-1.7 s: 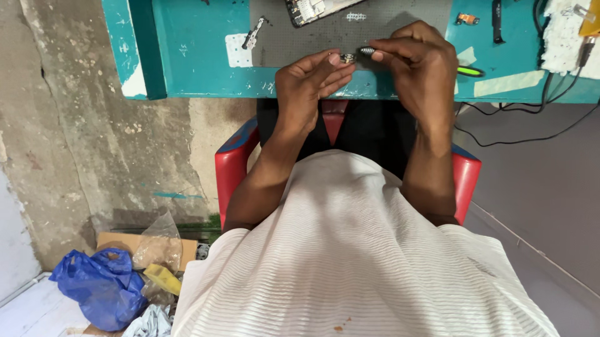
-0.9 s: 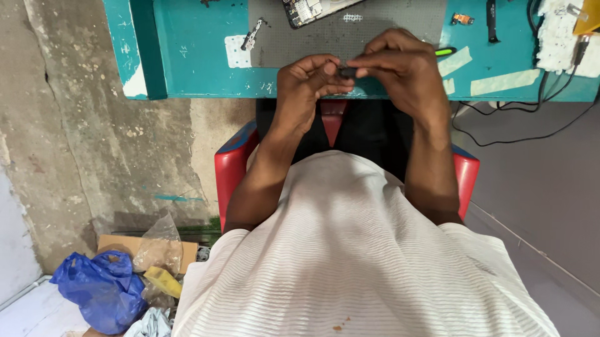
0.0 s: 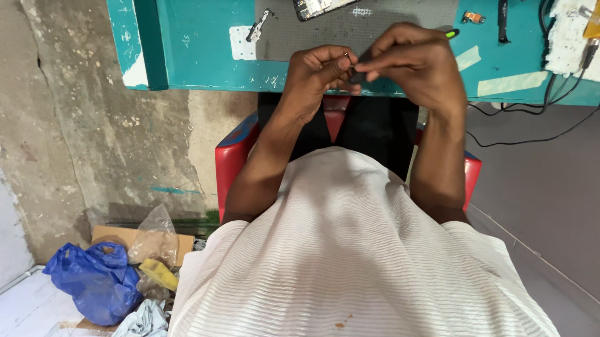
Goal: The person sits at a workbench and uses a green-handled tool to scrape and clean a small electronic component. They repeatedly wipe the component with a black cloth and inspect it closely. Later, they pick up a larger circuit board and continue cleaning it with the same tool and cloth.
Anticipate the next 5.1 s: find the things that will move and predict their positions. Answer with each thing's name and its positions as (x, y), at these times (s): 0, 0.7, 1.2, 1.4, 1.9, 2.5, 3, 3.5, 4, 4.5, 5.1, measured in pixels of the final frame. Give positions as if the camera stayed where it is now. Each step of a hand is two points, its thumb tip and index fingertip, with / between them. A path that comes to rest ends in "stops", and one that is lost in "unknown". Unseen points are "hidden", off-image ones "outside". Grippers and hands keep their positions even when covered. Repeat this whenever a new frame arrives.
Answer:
green and black toothbrush: (406, 54) (407, 53) (412, 54) (407, 56) (427, 56) (419, 42) (419, 41) (420, 40) (426, 37) (432, 29) (424, 36)
small narrow circuit board: (352, 68) (349, 69) (353, 74) (353, 72) (352, 53) (356, 61) stops
left hand: (346, 56)/(354, 57) (345, 55)/(354, 58) (346, 59)/(355, 60) (346, 58)/(355, 54) (352, 60)/(356, 36) (354, 66)/(350, 41) stops
right hand: (369, 67)/(366, 59) (362, 62)/(359, 55) (367, 60)/(361, 51) (370, 56)/(364, 47) (392, 48)/(387, 38) (378, 51)/(370, 43) (382, 51)/(374, 39) (381, 50)/(372, 37) (381, 49)/(376, 39) (385, 45)/(377, 36) (381, 49)/(376, 39)

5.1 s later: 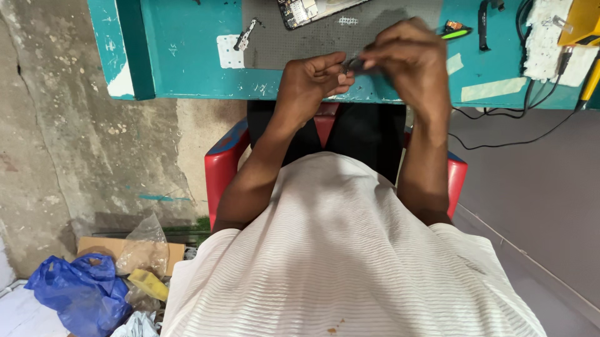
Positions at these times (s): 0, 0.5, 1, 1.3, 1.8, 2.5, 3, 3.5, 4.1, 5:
green and black toothbrush: (411, 47) (421, 42) (414, 45) (416, 43) (408, 48) (415, 45) (416, 81) (387, 75) (408, 84) (421, 92)
small narrow circuit board: (346, 68) (347, 67) (347, 69) (348, 68) (346, 71) (348, 69) (337, 55) (331, 54) (343, 63) (354, 73)
left hand: (344, 74)/(342, 54) (344, 74)/(344, 55) (346, 76)/(344, 55) (344, 76)/(342, 56) (345, 75)/(343, 55) (344, 74)/(343, 55) (337, 63)/(341, 51) (334, 60)/(337, 54) (338, 64)/(337, 59) (340, 83)/(348, 66)
right hand: (370, 59)/(364, 49) (371, 58)/(365, 46) (372, 61)/(365, 50) (369, 58)/(365, 48) (371, 62)/(363, 52) (372, 63)/(366, 52) (384, 67)/(387, 57) (357, 59)/(359, 51) (373, 66)/(376, 58) (369, 62)/(375, 49)

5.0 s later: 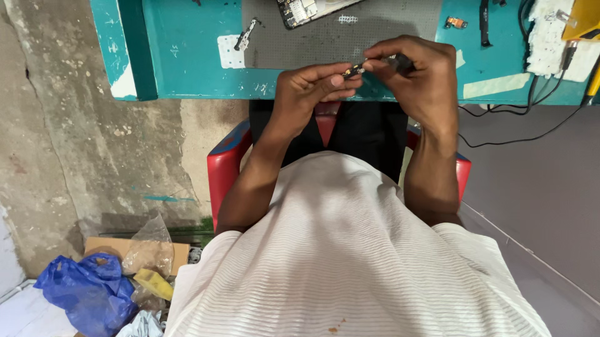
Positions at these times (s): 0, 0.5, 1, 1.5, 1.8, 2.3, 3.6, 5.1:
green and black toothbrush: (422, 88) (395, 77) (389, 77) (389, 79) (389, 77) (391, 74) (388, 82) (412, 65)
small narrow circuit board: (354, 70) (344, 54) (341, 58) (344, 56) (345, 55) (344, 54) (345, 60) (321, 49)
left hand: (341, 80)/(348, 63) (333, 59)/(336, 50) (335, 62)/(334, 44) (335, 64)/(336, 46) (327, 65)/(334, 48) (329, 63)/(334, 45) (338, 67)/(335, 48) (310, 61)/(310, 46)
right hand: (369, 59)/(375, 46) (360, 59)/(365, 33) (354, 61)/(352, 48) (353, 62)/(353, 47) (352, 62)/(353, 48) (354, 62)/(352, 49) (362, 56)/(360, 44) (389, 43)/(383, 22)

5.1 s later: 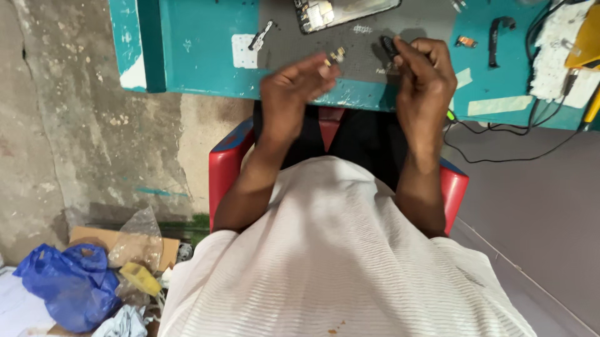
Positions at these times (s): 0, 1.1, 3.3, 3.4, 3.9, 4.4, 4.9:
small narrow circuit board: (335, 57) outside hidden hidden hidden hidden hidden
phone motherboard with metal shields: (316, 13) (315, 5) (376, 52) (376, 52) (365, 63) (360, 57) (359, 65)
left hand: (323, 67)/(323, 53) (193, 11)/outside unknown
right hand: (401, 57)/(398, 36) (296, 33)/outside (408, 53)/(390, 43) (407, 55)/(390, 46) (373, 83)/(378, 69) (430, 204)/(430, 208) (420, 225)/(421, 235)

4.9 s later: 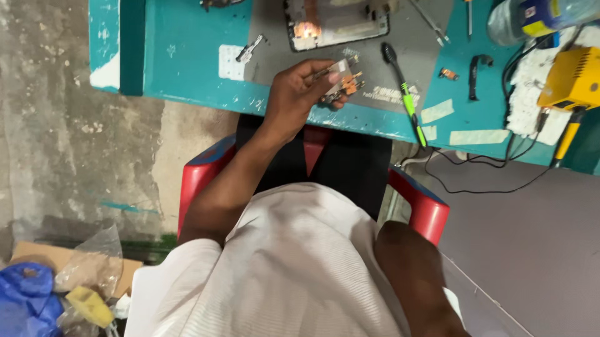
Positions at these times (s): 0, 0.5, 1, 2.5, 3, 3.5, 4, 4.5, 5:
phone motherboard with metal shields: (341, 81) (340, 88) (335, 83) (346, 84) (350, 90) (346, 82) (336, 89) (333, 87) (340, 85)
small copper-coloured camera module: (448, 74) (448, 74) (448, 74) (448, 74) (448, 74) (448, 74) (448, 74) (439, 69) (434, 78)
left hand: (336, 73)/(341, 64) (332, 80)/(337, 68) (324, 81)/(335, 67) (316, 77)/(337, 71) (328, 98)/(336, 76) (325, 92)/(325, 54) (328, 96)/(332, 71) (328, 90)/(331, 72) (331, 89)/(331, 74)
right hand: (396, 238)/(397, 248) (382, 224)/(382, 225) (373, 119)/(381, 109) (365, 90)/(372, 83) (369, 91)/(376, 83) (374, 89)/(376, 69) (362, 92)/(366, 74) (447, 77)/(456, 65) (427, 84)/(437, 74)

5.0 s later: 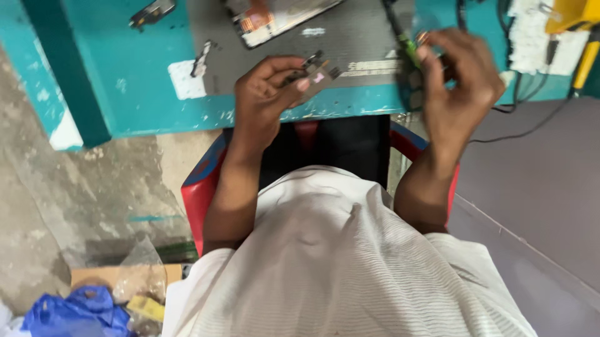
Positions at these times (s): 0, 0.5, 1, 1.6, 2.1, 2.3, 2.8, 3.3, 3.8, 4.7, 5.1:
phone motherboard with metal shields: (314, 75) (305, 65) (304, 62) (310, 64) (307, 75) (307, 75) (303, 75) (302, 77) (305, 83) (310, 92) (312, 94)
small copper-coloured camera module: (424, 38) (323, 56) (320, 55) (322, 60) (323, 72) (323, 71) (322, 70) (322, 69) (323, 77) (328, 77) (332, 79)
left hand: (304, 83)/(301, 63) (306, 67)/(303, 45) (310, 66)/(306, 48) (311, 72)/(310, 57) (312, 82)/(310, 66) (313, 81)/(312, 66) (310, 79)/(311, 65) (311, 82)/(310, 64) (312, 86)/(310, 71) (322, 91)/(319, 76) (321, 91)/(322, 79)
right hand: (416, 51)/(425, 38) (325, 63)/(333, 46) (322, 61)/(329, 47) (322, 66)/(331, 55) (324, 75)/(333, 65) (326, 74)/(333, 64) (327, 76)/(330, 64) (327, 75)/(332, 64) (327, 83)/(332, 73) stops

